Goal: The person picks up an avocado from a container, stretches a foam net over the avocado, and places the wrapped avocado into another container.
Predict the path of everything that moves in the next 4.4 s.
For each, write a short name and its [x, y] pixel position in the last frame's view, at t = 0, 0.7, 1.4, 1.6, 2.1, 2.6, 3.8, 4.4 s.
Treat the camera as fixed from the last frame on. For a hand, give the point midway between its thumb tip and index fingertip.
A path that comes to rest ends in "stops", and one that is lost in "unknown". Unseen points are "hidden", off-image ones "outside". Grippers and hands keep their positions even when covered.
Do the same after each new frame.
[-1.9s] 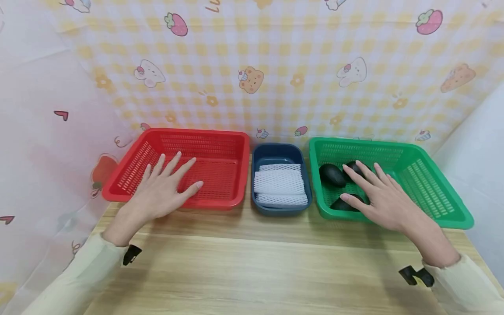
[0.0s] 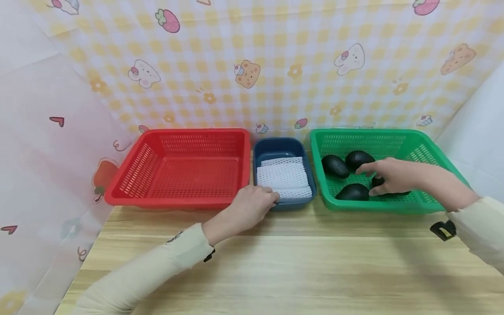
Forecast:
dark avocado: [353, 193] [353, 193] [352, 193] [352, 193] [352, 187] [358, 180] [323, 186] [306, 210]
right hand: [361, 185] [353, 193] [350, 198] [349, 198] [350, 189] [355, 182] [321, 190] [305, 212]

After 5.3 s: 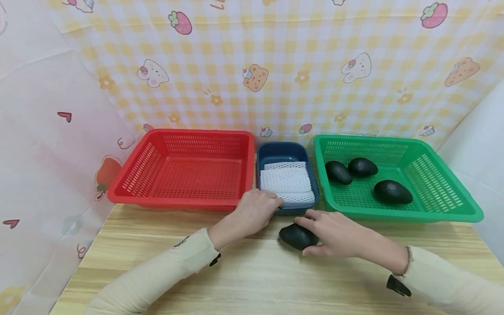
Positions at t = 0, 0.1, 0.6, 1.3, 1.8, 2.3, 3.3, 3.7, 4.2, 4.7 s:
white foam net sleeve: [285, 180] [285, 180] [285, 180] [285, 180] [290, 181] [291, 182] [294, 178] [291, 172] [290, 172] [289, 183]
left hand: [276, 210] [276, 210] [276, 211] [287, 195] [285, 184] [284, 183] [283, 181] [280, 176] [277, 177] [276, 183]
right hand: [297, 240] [297, 239] [297, 240] [297, 240] [297, 239] [296, 239] [298, 235] [305, 215] [308, 188] [305, 192]

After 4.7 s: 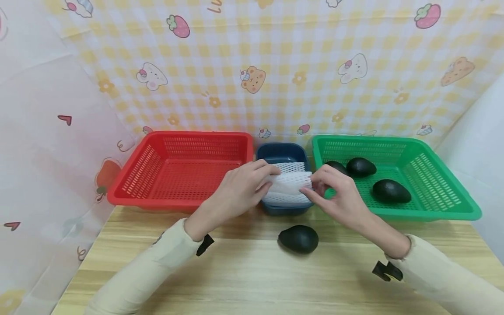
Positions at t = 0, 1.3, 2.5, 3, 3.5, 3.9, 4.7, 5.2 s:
dark avocado: [298, 239] [298, 239] [298, 239] [298, 239] [298, 239] [297, 239] [302, 229] [308, 215]
white foam net sleeve: [287, 183] [279, 188] [272, 184] [270, 179] [270, 186] stops
left hand: [274, 183] [259, 183] [240, 160] [239, 173] [240, 180] stops
right hand: [302, 192] [307, 198] [295, 221] [297, 230] [297, 245] [295, 243] [299, 233] [306, 219]

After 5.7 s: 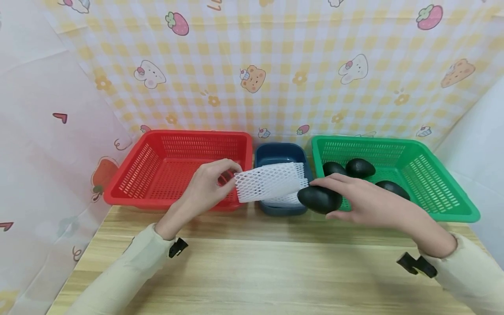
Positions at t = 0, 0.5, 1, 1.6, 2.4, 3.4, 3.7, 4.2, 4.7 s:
dark avocado: [320, 199] [325, 188] [315, 182] [312, 184] [304, 187] [301, 183] [298, 183] [291, 183] [288, 184]
white foam net sleeve: [268, 182] [269, 183] [274, 184] [277, 187] [286, 186] stops
left hand: [237, 180] [238, 179] [246, 179] [254, 181] [290, 188] [287, 183] [287, 184] [288, 186] [290, 188]
right hand: [316, 203] [322, 192] [312, 184] [310, 188] [306, 186] [310, 185] [308, 186] [302, 185] [301, 188]

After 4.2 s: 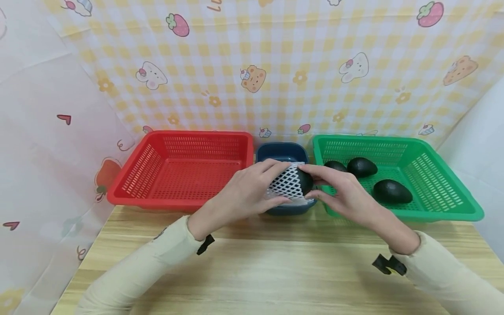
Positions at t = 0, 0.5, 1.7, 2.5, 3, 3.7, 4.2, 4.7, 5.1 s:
dark avocado: [291, 182] [288, 183] [283, 186] [273, 184] [278, 186] [281, 186] [276, 187] [273, 188] [261, 183]
white foam net sleeve: [283, 183] [285, 185] [287, 187] [279, 184] [284, 188] [285, 186] [281, 187] [278, 188] [266, 184]
left hand: [288, 185] [291, 187] [297, 188] [287, 188] [292, 192] [286, 190] [279, 188] [274, 189] [263, 184]
right hand: [303, 184] [302, 187] [299, 187] [302, 185] [289, 185] [284, 184] [285, 186] [287, 189] [302, 195]

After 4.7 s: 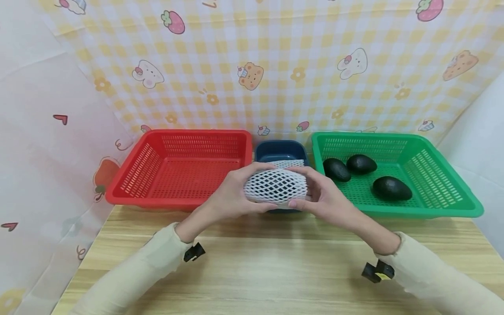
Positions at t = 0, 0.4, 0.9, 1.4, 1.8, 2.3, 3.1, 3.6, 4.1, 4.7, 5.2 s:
dark avocado: [271, 186] [258, 182] [237, 175] [218, 172] [210, 169] [208, 166] [212, 179] [211, 185] [205, 185] stops
white foam net sleeve: [276, 186] [263, 183] [241, 176] [223, 173] [214, 171] [212, 168] [215, 181] [215, 187] [209, 186] stops
left hand: [272, 188] [261, 183] [240, 177] [217, 174] [212, 171] [209, 167] [213, 182] [215, 187] [225, 185] [269, 207] [273, 213]
right hand: [285, 188] [301, 193] [325, 201] [329, 206] stops

